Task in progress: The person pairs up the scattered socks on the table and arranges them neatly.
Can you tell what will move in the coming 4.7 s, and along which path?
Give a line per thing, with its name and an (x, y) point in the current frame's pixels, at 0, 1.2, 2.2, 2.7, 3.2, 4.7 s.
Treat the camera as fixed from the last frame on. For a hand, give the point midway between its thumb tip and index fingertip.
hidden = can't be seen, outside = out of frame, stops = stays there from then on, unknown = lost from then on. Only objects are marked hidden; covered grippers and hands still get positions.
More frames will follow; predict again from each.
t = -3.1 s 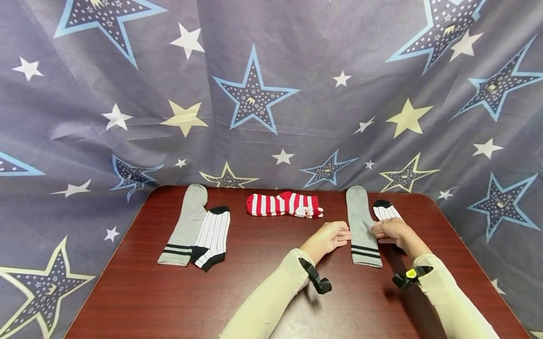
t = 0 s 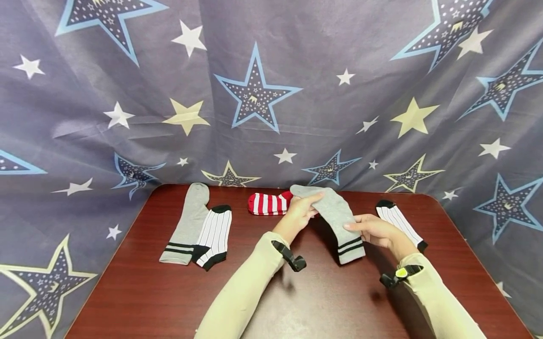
gray crew sock with two black stripes: (333, 209) (313, 207) (303, 211) (301, 207) (298, 209) (294, 225)
left hand: (316, 193) (282, 194) (254, 194) (249, 196) (243, 197) (246, 218)
right hand: (336, 226) (328, 225) (332, 216) (334, 208) (332, 208) (319, 221)

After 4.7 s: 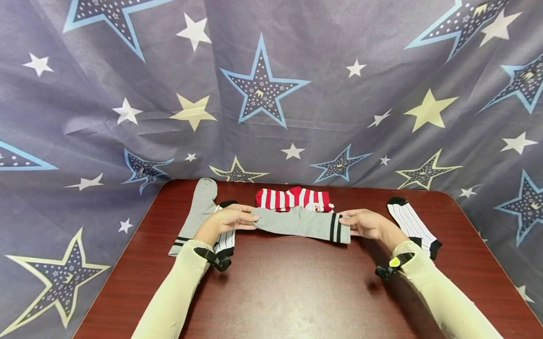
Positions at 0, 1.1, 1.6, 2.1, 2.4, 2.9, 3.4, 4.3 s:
right hand: (328, 218) (332, 224) (333, 225) (332, 225) (332, 225) (333, 225) (335, 227) (338, 227)

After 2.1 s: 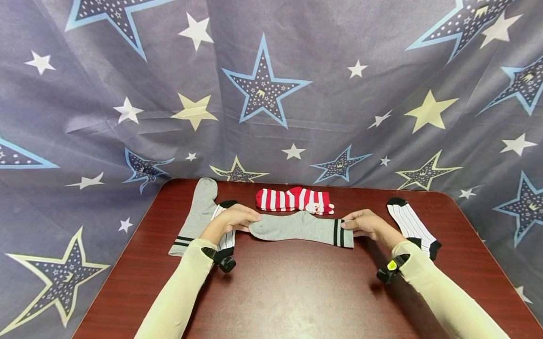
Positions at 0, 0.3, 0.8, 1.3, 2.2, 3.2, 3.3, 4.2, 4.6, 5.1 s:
left hand: (256, 218) (253, 220) (249, 221) (250, 221) (249, 222) (241, 213) (237, 209) (180, 201) (179, 207) (178, 210)
right hand: (333, 225) (332, 225) (333, 225) (336, 227) (338, 227) (336, 215) (329, 208) (224, 212) (201, 219) (203, 220)

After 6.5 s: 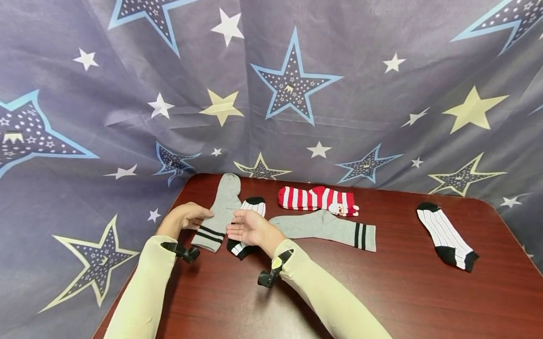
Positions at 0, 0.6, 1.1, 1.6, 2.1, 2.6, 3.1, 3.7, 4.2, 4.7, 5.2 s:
gray crew sock with two black stripes: (222, 210) (223, 208) (226, 206) (228, 205) (230, 205) (233, 201) (240, 198) (247, 196) (254, 195) (257, 193) (261, 192)
left hand: (207, 216) (211, 211) (215, 210) (219, 210) (227, 205) (230, 199) (226, 202) (232, 196) (237, 186) (238, 182) (237, 181)
right hand: (227, 218) (225, 219) (226, 212) (226, 212) (230, 214) (230, 211) (237, 211) (246, 209) (255, 210) (265, 210) (273, 212)

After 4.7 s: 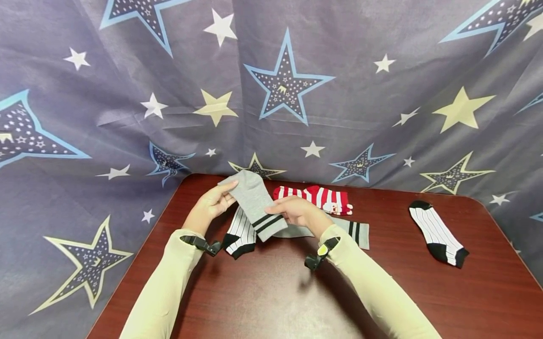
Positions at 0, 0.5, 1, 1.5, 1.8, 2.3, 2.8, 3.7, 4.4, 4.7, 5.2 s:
gray crew sock with two black stripes: (251, 192) (255, 191) (259, 190) (266, 194) (272, 195) (289, 200) (305, 201) (318, 212) (318, 220) stops
left hand: (233, 182) (232, 181) (232, 182) (234, 188) (236, 191) (247, 194) (259, 199) (273, 209) (272, 214) (272, 216) (272, 218)
right hand: (259, 210) (267, 212) (277, 209) (288, 207) (295, 207) (315, 205) (332, 202) (347, 209) (344, 216) (343, 219) (345, 221)

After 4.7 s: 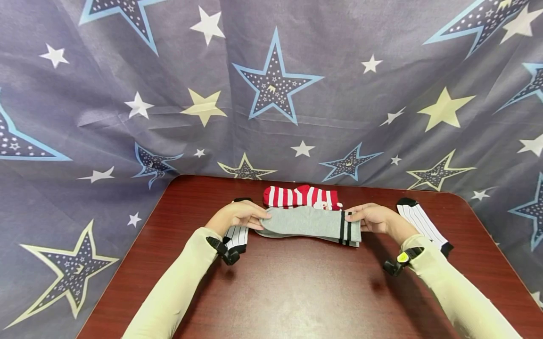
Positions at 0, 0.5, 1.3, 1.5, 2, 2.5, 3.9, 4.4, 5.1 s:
left hand: (263, 216) (263, 218) (259, 221) (258, 221) (259, 221) (257, 221) (256, 222) (255, 222) (251, 222)

